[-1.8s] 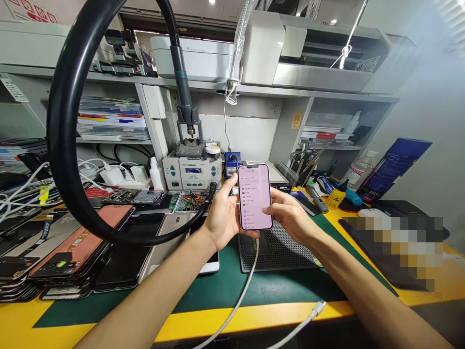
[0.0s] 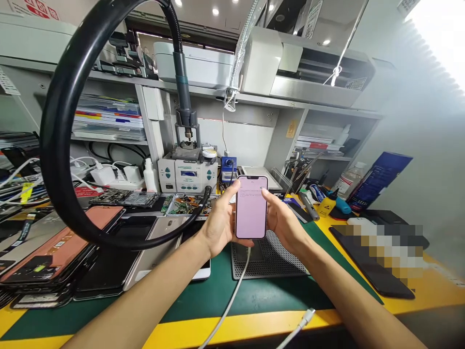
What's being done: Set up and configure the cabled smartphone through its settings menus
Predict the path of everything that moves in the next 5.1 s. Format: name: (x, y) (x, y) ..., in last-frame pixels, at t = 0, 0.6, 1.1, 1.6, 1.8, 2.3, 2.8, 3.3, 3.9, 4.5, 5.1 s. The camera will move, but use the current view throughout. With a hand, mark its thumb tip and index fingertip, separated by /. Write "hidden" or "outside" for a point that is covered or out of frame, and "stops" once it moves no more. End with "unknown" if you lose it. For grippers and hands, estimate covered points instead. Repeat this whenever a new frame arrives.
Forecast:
left hand: (239, 183)/(263, 207) (240, 184)/(264, 209) (241, 185)/(264, 207) (242, 184)/(265, 207) (248, 195)/(262, 203) (256, 217)/(262, 208) (250, 214)/(262, 209) (239, 184)/(262, 206) stops
right hand: (262, 190)/(245, 195) (267, 187)/(247, 198) (269, 186)/(247, 198) (264, 187)/(247, 195) (268, 186)/(247, 196) (269, 188)/(246, 195) (269, 186)/(247, 194) (259, 197)/(246, 202) (254, 219)/(246, 202) (253, 215)/(245, 201) (256, 207)/(246, 201)

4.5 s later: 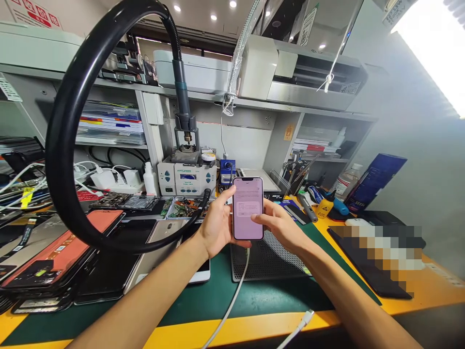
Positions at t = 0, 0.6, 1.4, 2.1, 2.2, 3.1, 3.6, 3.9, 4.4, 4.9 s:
right hand: (251, 217)/(243, 204) (254, 210)/(244, 203) (256, 222)/(246, 205) (255, 214)/(243, 202) (257, 211)/(245, 201) (255, 200)/(245, 202) (257, 197)/(245, 201) (255, 200)/(245, 201) (259, 196)/(246, 199) (263, 192)/(247, 198)

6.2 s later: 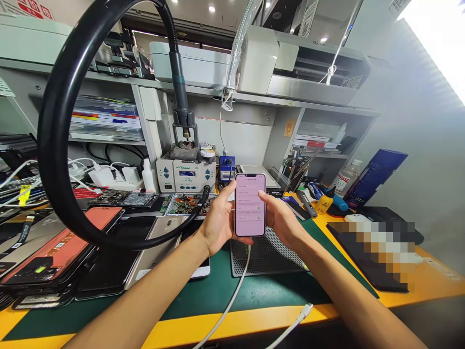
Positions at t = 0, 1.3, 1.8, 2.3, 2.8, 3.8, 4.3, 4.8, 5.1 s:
right hand: (258, 191)/(243, 196) (262, 190)/(247, 196) (256, 196)/(246, 197) (258, 200)/(246, 195) (259, 201)/(246, 195) (254, 206)/(244, 198) (258, 219)/(243, 197) stops

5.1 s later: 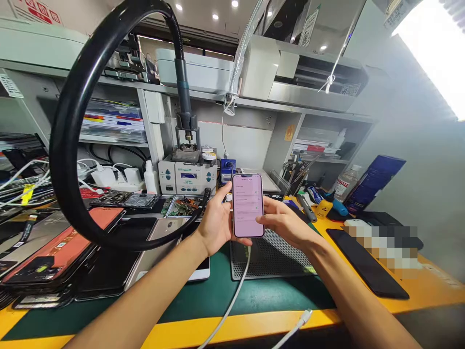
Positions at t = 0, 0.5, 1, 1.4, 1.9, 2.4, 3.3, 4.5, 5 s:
right hand: (258, 222)/(244, 201) (256, 227)/(241, 202) (261, 219)/(244, 204) (260, 219)/(242, 204) (256, 208)/(244, 199) (254, 199)/(244, 199) (256, 224)/(244, 203) (261, 198)/(244, 196) (256, 211)/(245, 200)

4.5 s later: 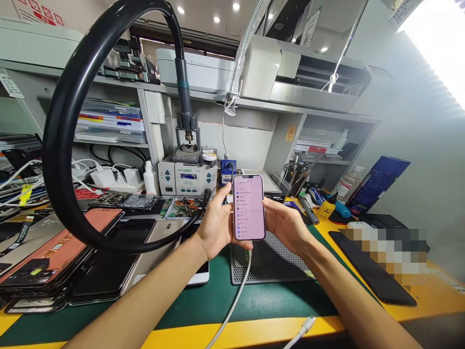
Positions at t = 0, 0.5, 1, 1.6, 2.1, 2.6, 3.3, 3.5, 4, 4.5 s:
right hand: (262, 200)/(245, 197) (257, 213)/(246, 202) (263, 197)/(245, 201) (259, 220)/(245, 203) (254, 209)/(245, 202) (253, 221)/(244, 202) (254, 228)/(243, 202) (255, 204)/(243, 201) (253, 211)/(244, 204) (252, 206)/(240, 201)

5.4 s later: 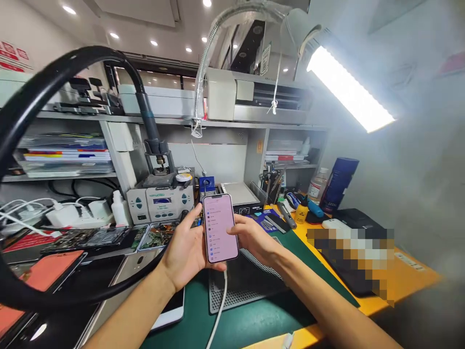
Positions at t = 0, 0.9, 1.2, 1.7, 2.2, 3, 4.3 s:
right hand: (227, 233)/(218, 223) (229, 233)/(219, 221) (227, 238)/(218, 222) (227, 237)/(218, 222) (226, 235)/(218, 223) (224, 234)/(217, 223) (227, 222)/(218, 220)

